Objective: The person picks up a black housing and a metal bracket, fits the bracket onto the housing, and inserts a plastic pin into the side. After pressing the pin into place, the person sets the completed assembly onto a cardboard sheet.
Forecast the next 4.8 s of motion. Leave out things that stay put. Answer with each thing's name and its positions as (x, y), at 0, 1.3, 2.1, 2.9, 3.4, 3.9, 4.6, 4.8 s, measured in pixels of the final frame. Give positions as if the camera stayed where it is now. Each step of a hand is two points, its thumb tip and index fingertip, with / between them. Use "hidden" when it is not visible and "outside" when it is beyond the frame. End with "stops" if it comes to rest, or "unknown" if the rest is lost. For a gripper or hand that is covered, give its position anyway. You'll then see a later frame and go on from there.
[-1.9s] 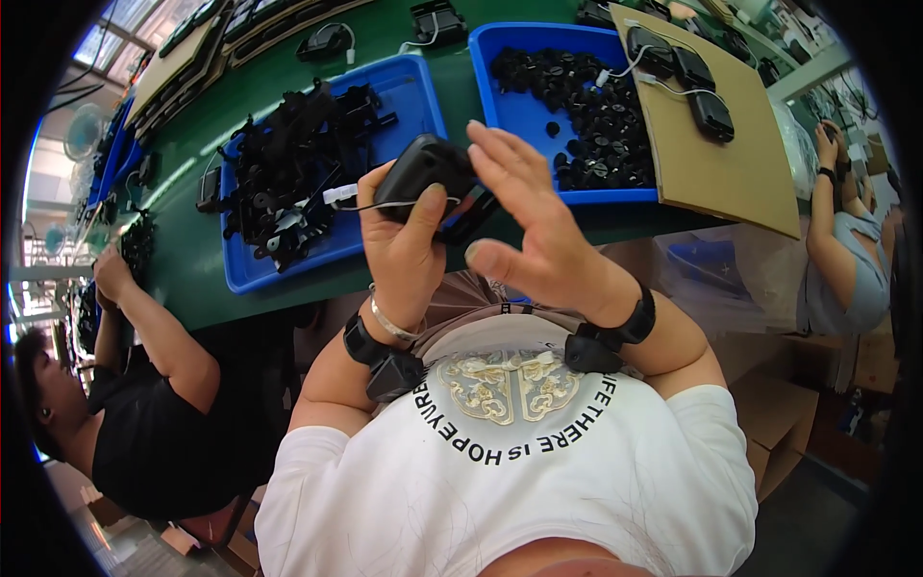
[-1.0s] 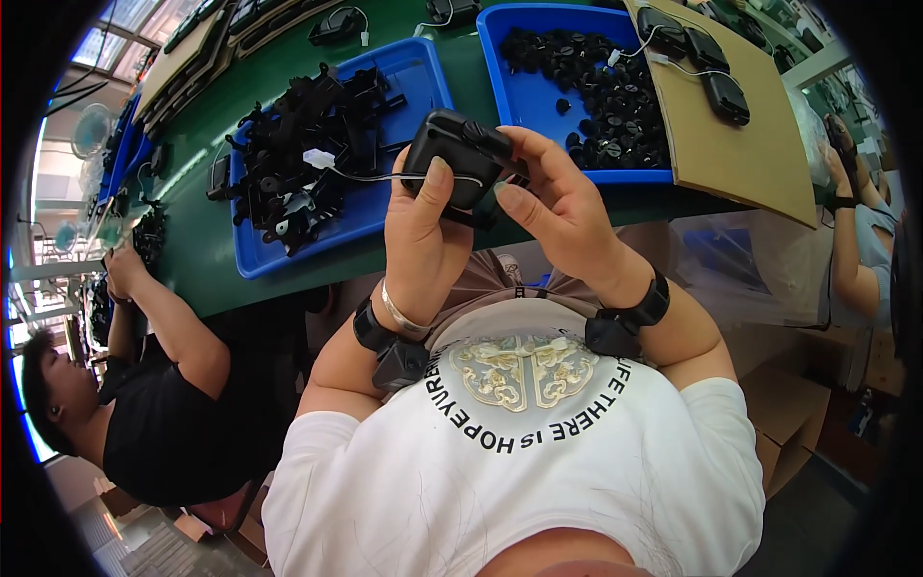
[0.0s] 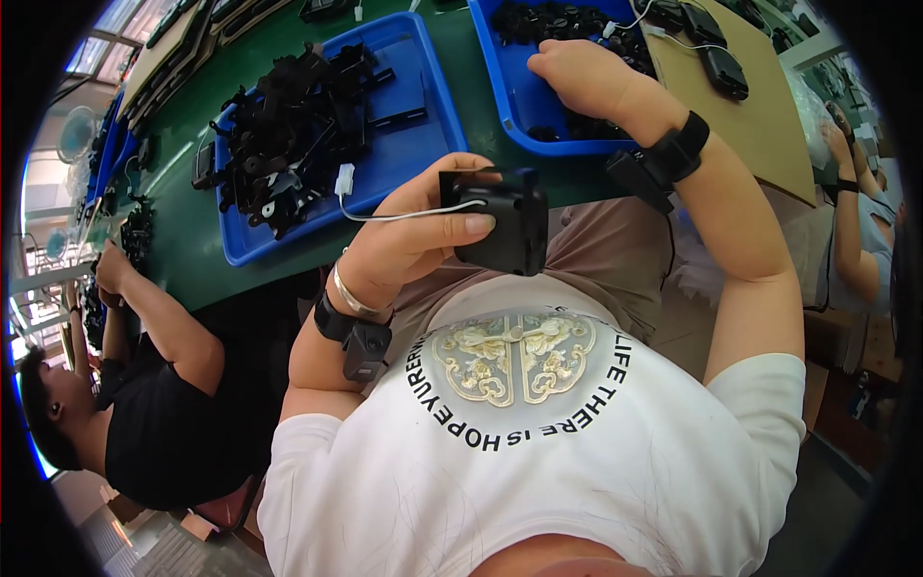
black housing with bracket and white cable: (500, 221) (474, 188) (469, 177) (458, 171) (463, 174) (464, 173) (480, 168) (473, 163)
black plastic knob pin: hidden (520, 177) (535, 173) (517, 165) (520, 163) (521, 159) hidden hidden
left hand: (482, 210)/(491, 165) (448, 169)/(468, 141) (471, 186)/(449, 132) (454, 171)/(439, 127) (461, 172)/(446, 129) (469, 174)/(449, 128) (499, 199)/(469, 135) (479, 190)/(452, 128)
right hand: (560, 76)/(550, 72) (529, 191)/(520, 160) (513, 170)/(529, 182) (526, 173)/(526, 146) (532, 168)/(528, 170) (528, 158)/(530, 156) (527, 129)/(545, 168) (555, 132)/(534, 149)

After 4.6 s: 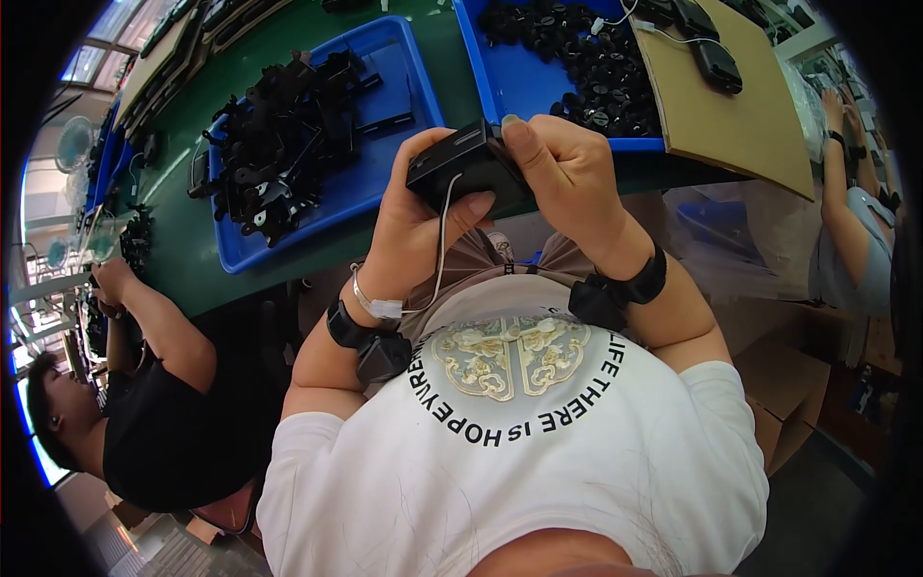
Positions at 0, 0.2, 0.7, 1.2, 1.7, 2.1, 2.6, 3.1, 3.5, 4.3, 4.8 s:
black housing with bracket and white cable: (469, 170) (461, 166) (420, 142) (425, 66) (418, 54) (414, 49) (450, 63) (505, 72) (548, 147) (525, 140) (504, 126)
black plastic knob pin: hidden hidden hidden hidden (471, 29) (474, 23) (531, 58) (537, 74) (542, 88) (534, 108) (515, 80)
left hand: (488, 200)/(457, 138) (467, 192)/(440, 132) (431, 158)/(392, 125) (454, 78)/(398, 37) (446, 75)/(380, 40) (437, 65)/(388, 41) (480, 96)/(417, 29) (516, 138)/(452, 42) (530, 226)/(527, 73) (508, 173)/(528, 130) (506, 159)/(510, 105)
right hand: (513, 130)/(533, 168) (540, 131)/(521, 150) (481, 197)/(470, 108) (496, 150)/(493, 40) (468, 133)/(470, 20) (518, 53)/(506, 13) (526, 66)/(522, 54) (564, 54)/(553, 26) (570, 85)/(540, 78) (519, 185)/(551, 95) (500, 172)/(524, 79)

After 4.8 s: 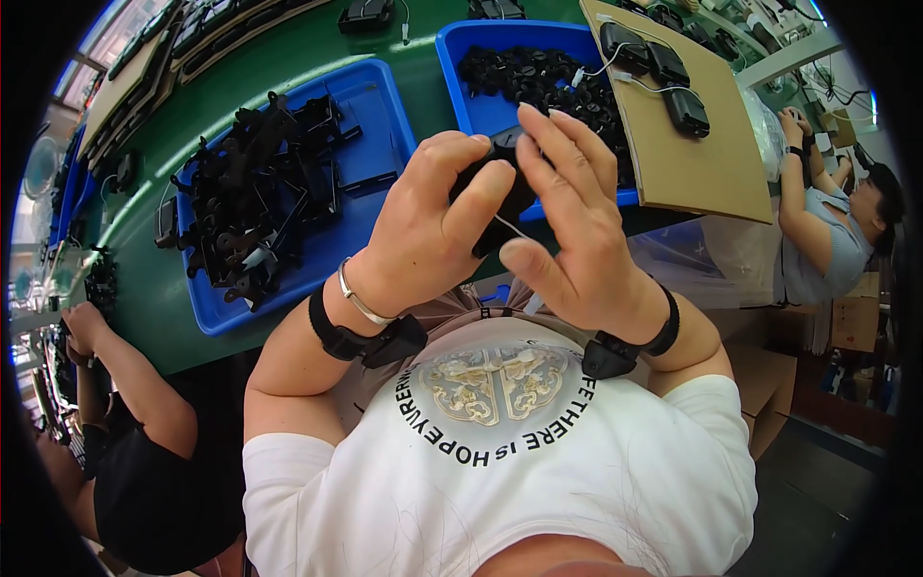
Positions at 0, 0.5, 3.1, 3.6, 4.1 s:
black plastic knob pin: (509, 141) (518, 136) (515, 151) (513, 162) (517, 158)
right hand: (506, 245)/(522, 146) (508, 229)/(542, 128) (514, 303)/(530, 166) (508, 284)/(537, 157) (506, 282)/(531, 160)

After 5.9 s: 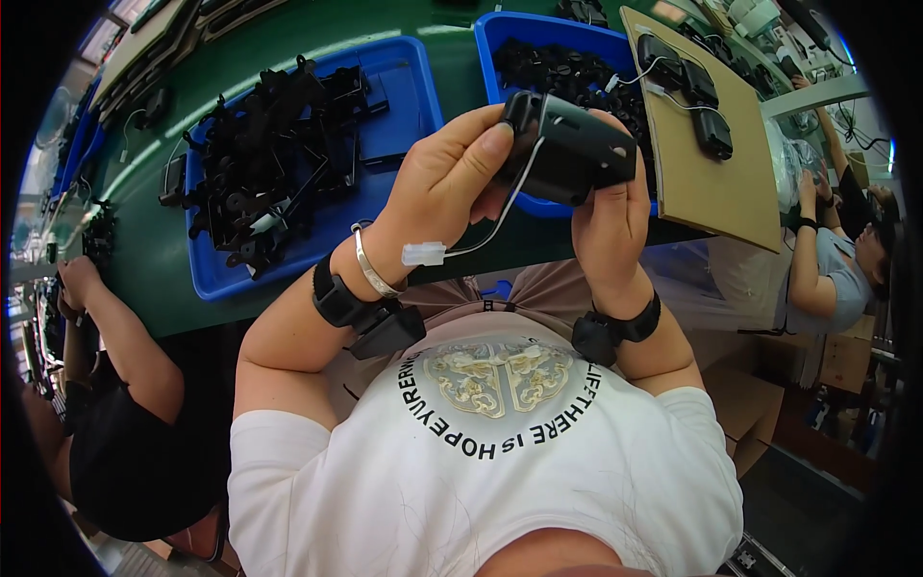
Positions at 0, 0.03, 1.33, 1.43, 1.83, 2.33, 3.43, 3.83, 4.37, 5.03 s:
black housing with bracket and white cable: (562, 149) (566, 149) (553, 157) (565, 150) (558, 152) (560, 149) (547, 151) (539, 152) (526, 139) outside
left hand: (503, 126)/(531, 126) (506, 130)/(533, 130) (497, 118)/(530, 134) (508, 124)/(537, 127) (487, 114)/(512, 109) (494, 122)/(523, 110) (484, 115)/(519, 110) (490, 137)/(507, 112) (476, 101)/(503, 110) (345, 16)/(328, 0)
right hand: (611, 164)/(600, 113) (613, 162)/(599, 114) (604, 171)/(593, 118) (617, 168)/(595, 119) (613, 166)/(596, 115) (613, 168)/(598, 115) (604, 168)/(595, 113) (594, 165)/(588, 115) (582, 142)/(564, 102) (699, 136)/(730, 122)

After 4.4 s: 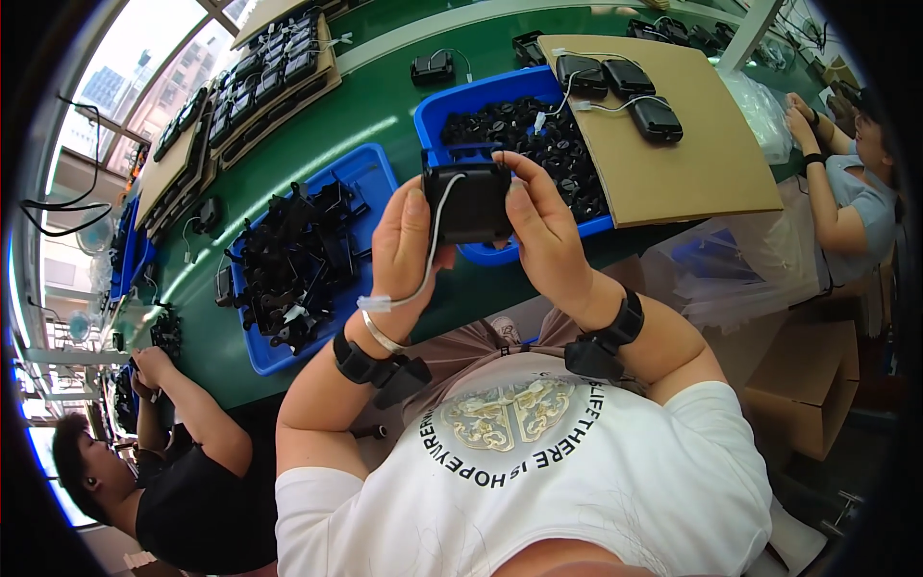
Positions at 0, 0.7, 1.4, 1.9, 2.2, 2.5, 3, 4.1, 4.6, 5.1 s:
black housing with bracket and white cable: (467, 202) (338, 99) (225, 188) stops
black housing with white cable: (655, 120) (655, 120) (636, 108) (441, 223) (343, 282) (362, 332) (363, 333) (408, 315) (407, 296) (388, 253)
black U-shaped metal bracket: (369, 251) (369, 251) (369, 251) (369, 251) (369, 251) (369, 251) (393, 208) (484, 286) (474, 267) (460, 246)
left hand: (411, 188)/(444, 184) (336, 123)/(317, 112) (470, 191)/(446, 103) (427, 209)/(447, 170) (429, 290)/(400, 205) (393, 348)/(394, 273) (376, 340)/(384, 284) (425, 305)/(418, 269) (376, 289)/(414, 251) (432, 272)/(380, 206)
right hand: (510, 187)/(493, 157) (648, 127)/(676, 98) (620, 126)/(648, 77) (496, 240)/(474, 151) (436, 255)/(398, 197) (429, 251)/(401, 194) (420, 206)/(412, 197) (479, 278)/(461, 241) (487, 259)/(460, 218) (458, 243)/(457, 206)

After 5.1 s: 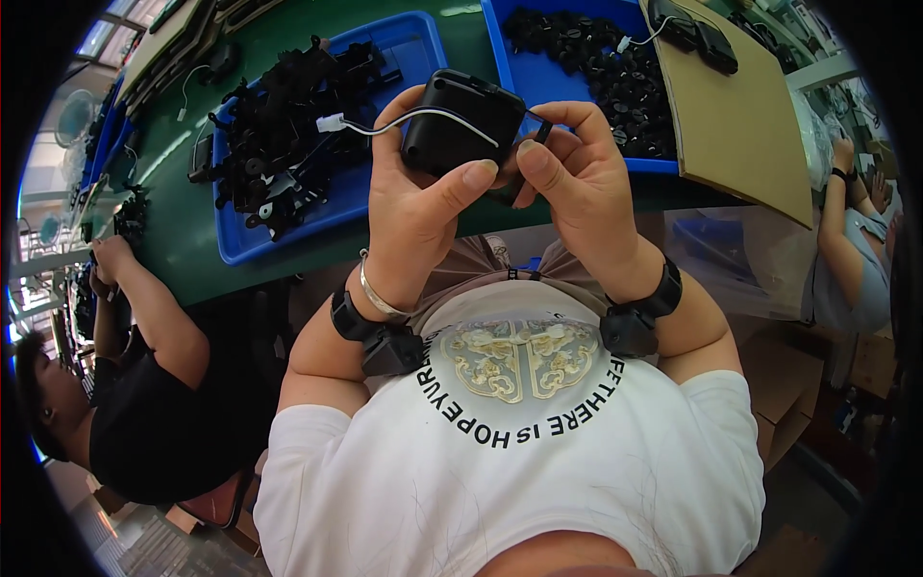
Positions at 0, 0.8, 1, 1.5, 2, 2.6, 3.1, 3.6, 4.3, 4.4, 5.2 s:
black housing with white cable: (461, 130) (497, 81) (501, 93) (507, 113) (513, 127) (512, 139) (516, 139) (517, 134) (517, 133) (515, 131) (519, 138)
black U-shaped metal bracket: (531, 153) (497, 134) (506, 152) (504, 180) (518, 191) (520, 202) (522, 202) (528, 196) stops
black plastic knob pin: hidden hidden hidden (599, 95) (584, 127) (580, 142) (582, 143) (583, 135) (581, 137) (580, 131) (581, 142)
left hand: (495, 174)/(430, 83) (494, 73)/(482, 33) (504, 99)/(497, 48) (503, 126)/(501, 57) (527, 150)/(512, 74) (536, 192)/(513, 89) (546, 179)/(519, 93) (544, 175)/(515, 91) (545, 171)/(516, 90) (544, 171)/(514, 89) (545, 178)/(522, 93)
right hand: (532, 148)/(529, 108) (602, 110)/(598, 100) (607, 123)/(592, 112) (605, 113)/(602, 70) (587, 145)/(588, 108) (578, 149)/(590, 134) (590, 133)/(591, 130) (603, 128)/(594, 133) (579, 139)/(577, 127) (613, 130)/(591, 124) (588, 133)/(577, 124)

